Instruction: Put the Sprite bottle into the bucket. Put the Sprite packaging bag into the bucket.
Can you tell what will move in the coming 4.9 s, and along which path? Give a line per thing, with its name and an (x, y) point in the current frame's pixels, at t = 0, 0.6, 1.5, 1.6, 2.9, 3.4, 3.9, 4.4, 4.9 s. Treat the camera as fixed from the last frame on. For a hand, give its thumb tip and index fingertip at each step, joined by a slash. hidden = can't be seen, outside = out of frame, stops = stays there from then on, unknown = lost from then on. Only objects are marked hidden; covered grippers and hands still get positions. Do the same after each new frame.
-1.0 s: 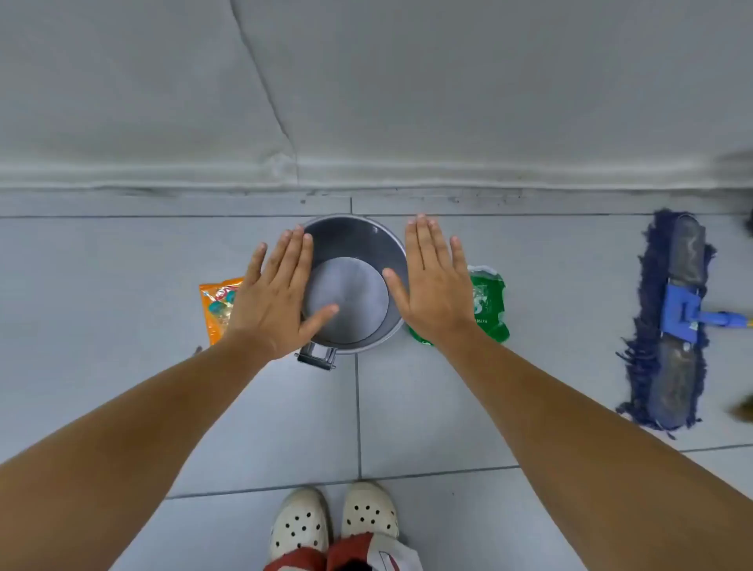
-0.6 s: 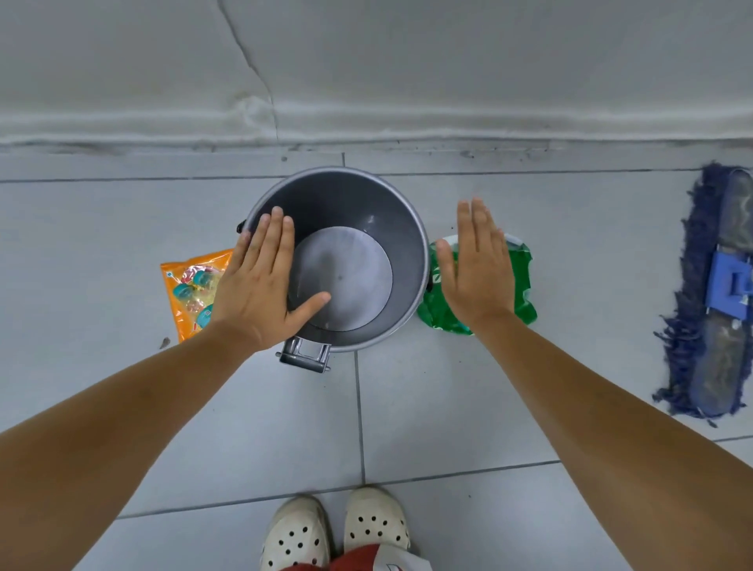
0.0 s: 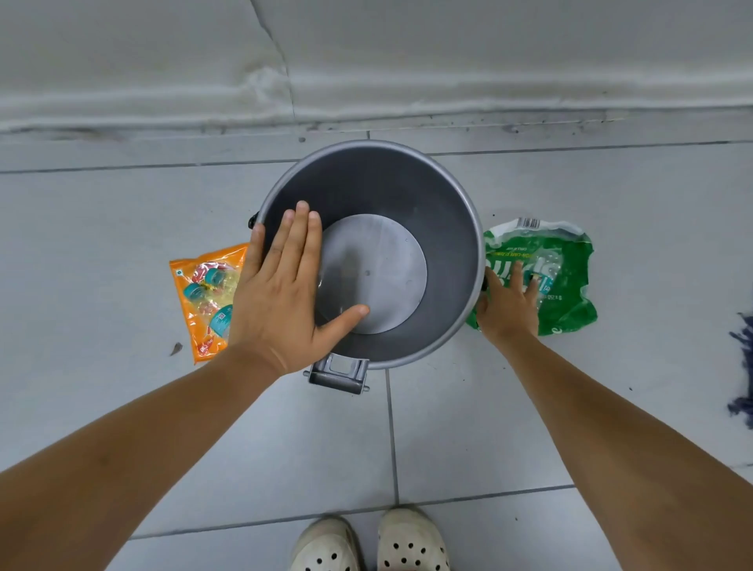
small clear bottle with teal label: (542, 272) (539, 271) (366, 251) (366, 251) (366, 251) hidden hidden hidden hidden
green Sprite packaging bag: (537, 278) (537, 278) (537, 278) (537, 278) (644, 225) (429, 237) (379, 253) stops
left hand: (365, 297)/(316, 214) (372, 304)/(324, 216) (373, 307)/(320, 212) (372, 305)/(319, 211) (376, 311)/(324, 216) (378, 339)/(317, 214) (377, 332)/(321, 217) (365, 303)/(317, 215) (237, 312)/(206, 301)
right hand: (484, 292)/(488, 264) (511, 310)/(512, 290) (470, 275)/(466, 253) (497, 279)/(496, 259) (653, 296)/(658, 300) (501, 306)/(507, 314) (390, 264)/(422, 215) (381, 249)/(426, 180) (380, 247)/(428, 179)

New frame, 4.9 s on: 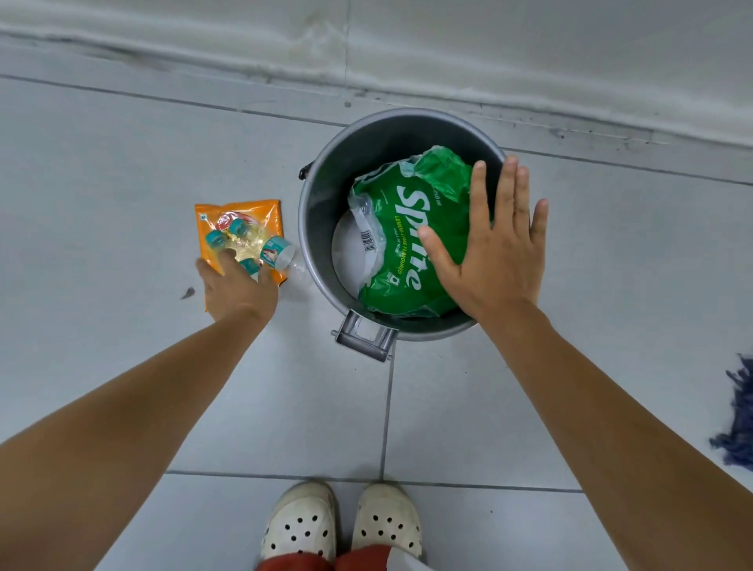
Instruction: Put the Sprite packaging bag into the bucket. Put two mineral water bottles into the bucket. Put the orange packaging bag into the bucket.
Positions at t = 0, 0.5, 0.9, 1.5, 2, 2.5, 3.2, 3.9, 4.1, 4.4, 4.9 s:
clear water bottle with teal cap: (245, 266) (235, 267) (299, 204) (386, 248) (386, 248) (386, 248) (386, 248) (386, 248) (386, 248) hidden hidden
clear water bottle with teal cap: (274, 251) (274, 251) (274, 251) (273, 250) (264, 242) (369, 213) (436, 237) stops
orange snack bag: (241, 243) (241, 243) (241, 243) (241, 243) (241, 243) (241, 243) (241, 243) (243, 258) (190, 190) (361, 207) (380, 218)
left hand: (260, 266)/(229, 250) (267, 273)/(255, 256) (355, 252)/(344, 212) (307, 268)/(288, 238) (292, 265)/(297, 244) (393, 250)/(394, 245) (296, 315)/(280, 278) (228, 291)/(222, 294) (189, 255)/(195, 250) (320, 243)/(309, 245) (387, 252)/(321, 177)
right hand: (426, 223)/(486, 163) (427, 222)/(485, 162) (436, 216)/(487, 162) (445, 215)/(486, 164) (443, 215)/(485, 166) (451, 214)/(484, 168) (448, 214)/(485, 166) (448, 212)/(486, 166) (450, 212)/(487, 167) (461, 210)/(494, 165) (449, 215)/(489, 165)

